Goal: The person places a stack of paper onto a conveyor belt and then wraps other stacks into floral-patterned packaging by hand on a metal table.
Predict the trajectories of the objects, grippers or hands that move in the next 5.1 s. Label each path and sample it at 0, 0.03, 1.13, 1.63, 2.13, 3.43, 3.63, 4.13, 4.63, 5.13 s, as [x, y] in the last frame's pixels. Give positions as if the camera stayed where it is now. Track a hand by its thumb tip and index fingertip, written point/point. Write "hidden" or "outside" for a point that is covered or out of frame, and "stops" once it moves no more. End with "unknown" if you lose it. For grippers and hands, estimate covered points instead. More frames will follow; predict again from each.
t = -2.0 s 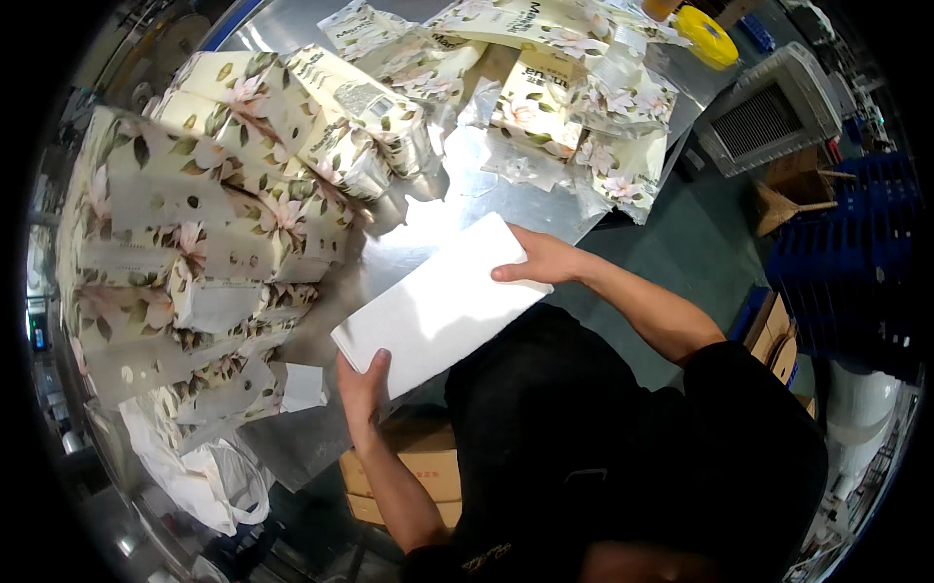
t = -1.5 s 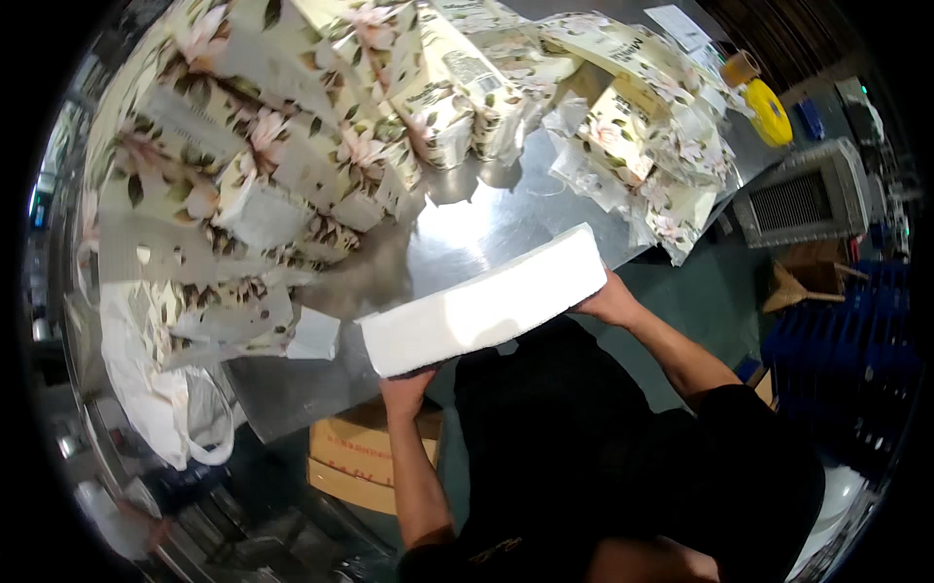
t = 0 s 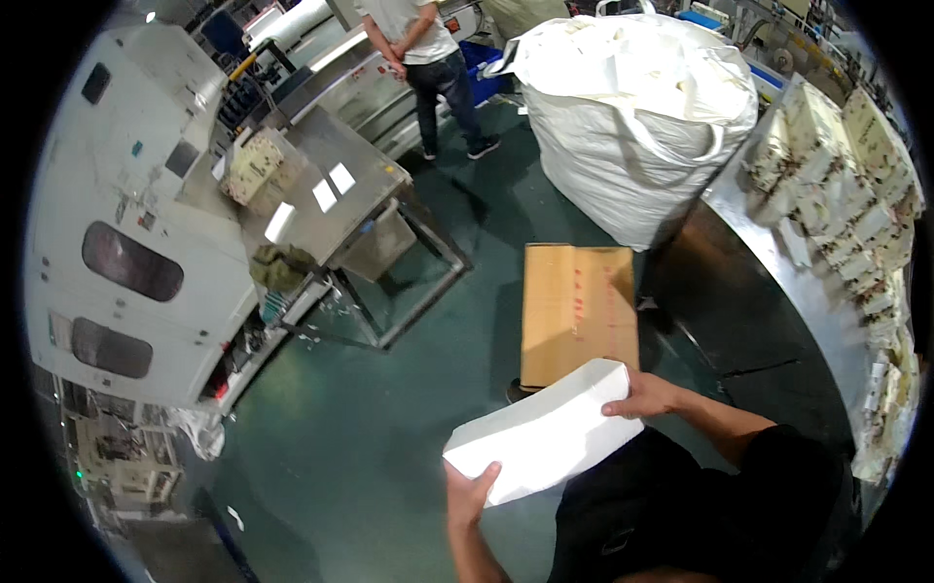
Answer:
white paper stack: [543, 434] [531, 424] [424, 184] [422, 165] [460, 184] [425, 98] [405, 84] [364, 31] [344, 45] [389, 34]
left hand: [497, 464]/[464, 440] [485, 453]/[453, 429] [377, 199]/[380, 183] [375, 166]/[388, 156] [416, 175]/[428, 165] [395, 99]/[387, 105] [381, 88]/[372, 93] [342, 37]/[333, 41] [325, 55]/[326, 58] [368, 31]/[369, 30]
right hand: [604, 411]/[595, 372] [593, 404]/[583, 367] [462, 196]/[496, 166] [451, 190]/[489, 177] [473, 223]/[517, 218] [459, 87]/[466, 92] [436, 74]/[443, 76] [388, 33]/[392, 30] [355, 37]/[360, 43] [379, 30]/[388, 28]

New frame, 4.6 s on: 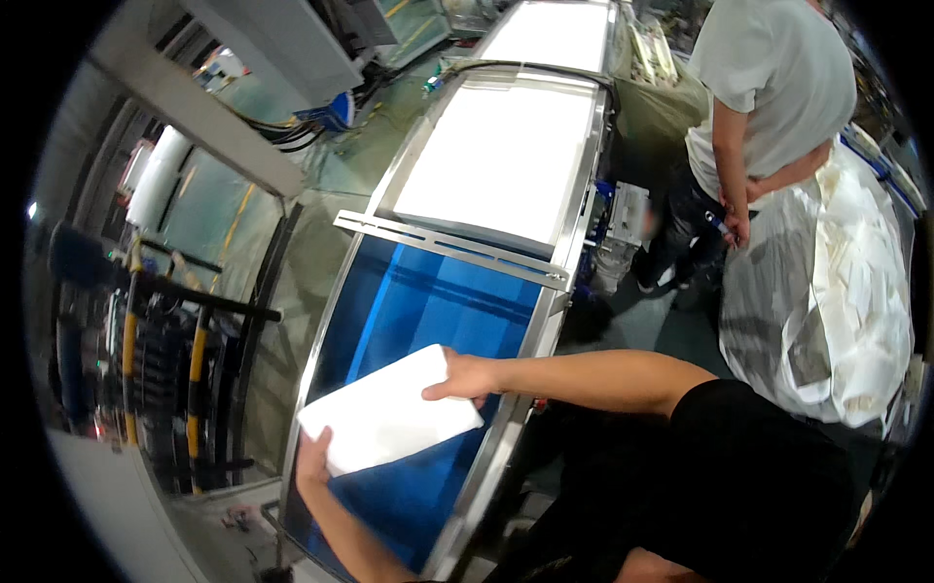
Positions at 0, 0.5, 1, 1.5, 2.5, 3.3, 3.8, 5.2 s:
white paper stack: [390, 411] [458, 288] [475, 231] [475, 231] [506, 162] [546, 59] stops
left hand: [334, 428]/[324, 412] [383, 295]/[370, 279] [447, 295]/[446, 286] [485, 184]/[486, 192] [467, 128]/[477, 143] [489, 205]/[483, 214] [490, 206]/[483, 217] [491, 215]/[484, 220]
right hand: [425, 397]/[424, 377] [558, 392]/[559, 354] [638, 406]/[649, 394] [666, 439]/[676, 430] [678, 466]/[681, 469] [683, 448]/[680, 451] [679, 444]/[676, 447] [676, 442]/[673, 443]

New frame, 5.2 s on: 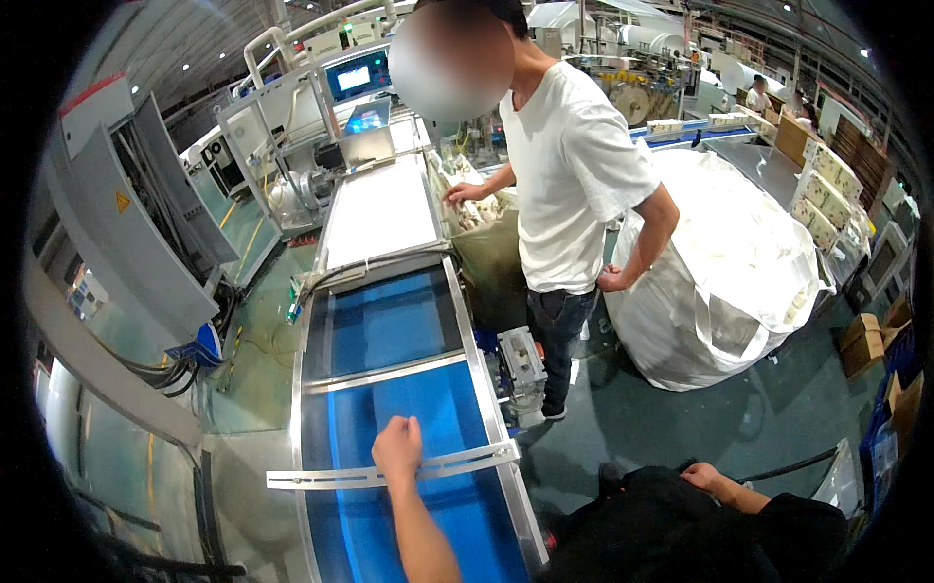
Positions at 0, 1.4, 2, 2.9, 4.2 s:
left hand: [411, 421]/[407, 428] [408, 419]/[402, 425] [401, 421]/[396, 430] [393, 415]/[390, 426] [443, 367]/[439, 377]
right hand: [681, 475]/[679, 477] [660, 475]/[664, 477] [658, 471]/[661, 471] [671, 466]/[672, 466] [682, 445]/[682, 445]

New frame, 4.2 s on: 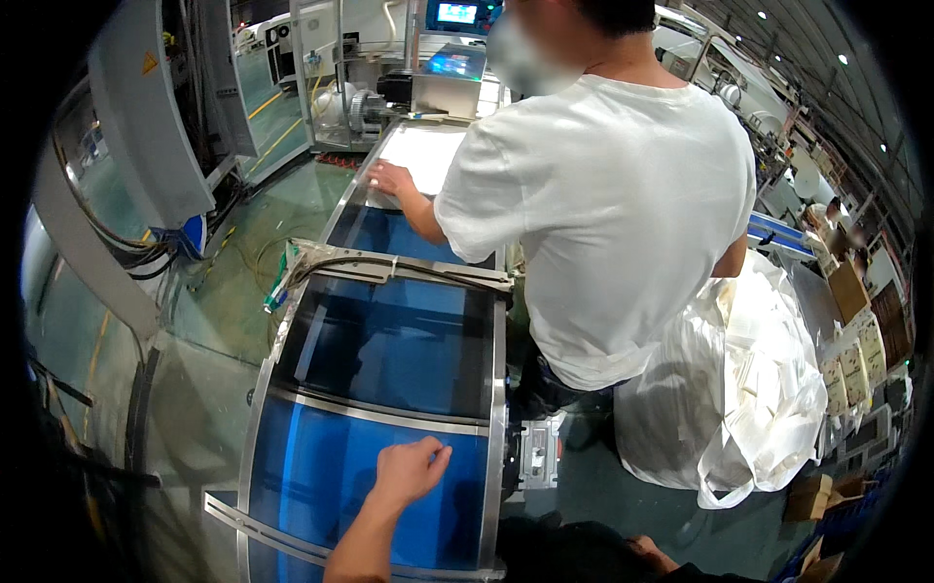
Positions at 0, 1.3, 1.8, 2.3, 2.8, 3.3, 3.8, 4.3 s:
left hand: [448, 451]/[437, 455] [433, 451]/[421, 451] [512, 420]/[499, 409] [811, 486]/[815, 475] [870, 471]/[871, 472] [838, 458]/[836, 460] [842, 428]/[840, 430] [849, 409]/[848, 405]
right hand: [625, 546]/[624, 546] [612, 552]/[613, 552] [617, 560]/[612, 563] [665, 576]/[658, 576] [724, 564]/[718, 566] [779, 520]/[776, 520] [858, 407]/[860, 399] [857, 407]/[857, 405]

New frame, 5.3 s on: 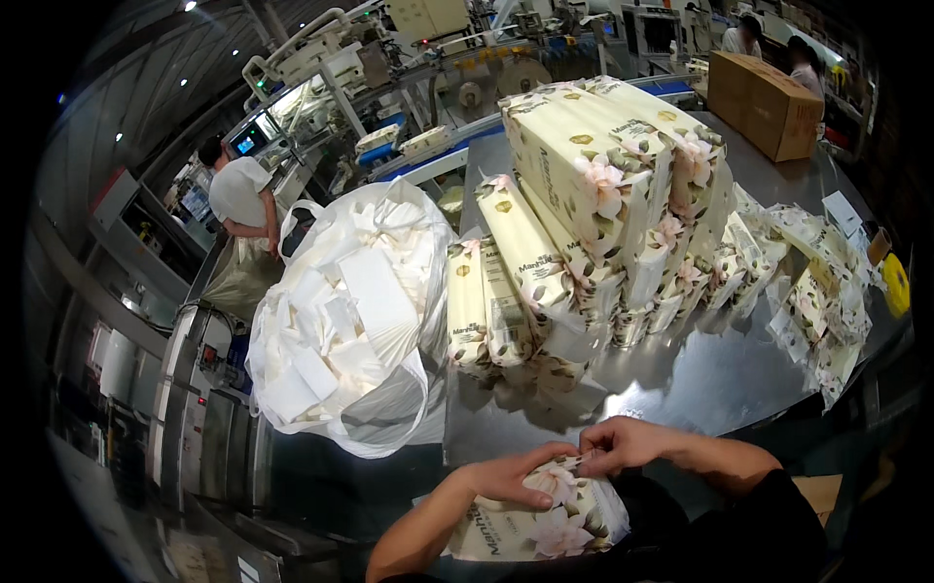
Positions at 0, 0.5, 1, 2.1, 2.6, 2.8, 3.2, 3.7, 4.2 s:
floral plastic tissue wrapper: [537, 517] [524, 519] [521, 516] [526, 504] [532, 497] [551, 489] [642, 397] [708, 387] [712, 385]
white paper stack: hidden hidden [572, 488] [544, 487] [578, 468] [620, 453] [712, 368] [740, 369] [741, 369]
left hand: [551, 506]/[574, 451] [532, 509]/[565, 463] [517, 497]/[538, 448] [546, 475]/[560, 442] [541, 476]/[561, 443] [554, 470]/[572, 431] [651, 343]/[639, 324] [666, 361]/[638, 356] [788, 426]/[785, 412]
right hand: [580, 472]/[589, 469] [588, 486]/[585, 472] [670, 471]/[664, 432] [604, 519]/[604, 518] [661, 450]/[664, 465] [674, 460]/[666, 448] [722, 467]/[708, 428] [783, 397]/[776, 388] [774, 414]/[773, 409]

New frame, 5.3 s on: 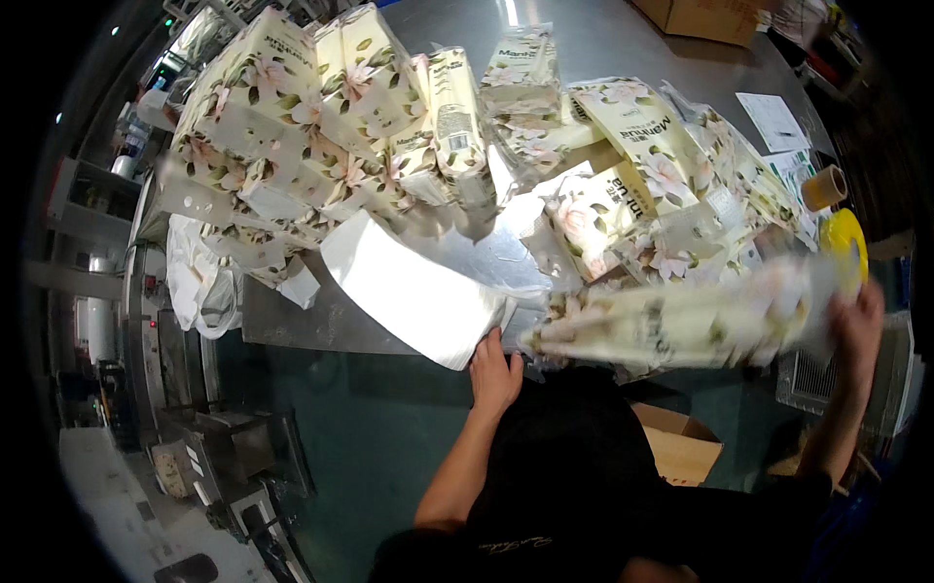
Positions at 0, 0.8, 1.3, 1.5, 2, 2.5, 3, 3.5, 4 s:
floral plastic tissue wrapper: [686, 321] [444, 77] stops
white paper stack: [412, 291] [430, 288] [443, 282] [441, 296] [430, 311] [415, 306] [402, 309] [400, 316] [411, 301]
left hand: [515, 355]/[495, 328] [376, 273]/[371, 256] [373, 248]/[370, 238] [375, 277]/[377, 265] [369, 307]/[375, 284] [356, 311]/[345, 273] [329, 314]/[323, 290] [341, 320]/[338, 291] [358, 340]/[342, 300]
right hand: [830, 297]/[827, 283] [513, 338]/[517, 342] [498, 327]/[512, 319] [495, 325]/[513, 315] [487, 327]/[506, 314] [470, 332]/[495, 297] [484, 330]/[503, 303] [454, 335]/[490, 289] [478, 339]/[530, 289]

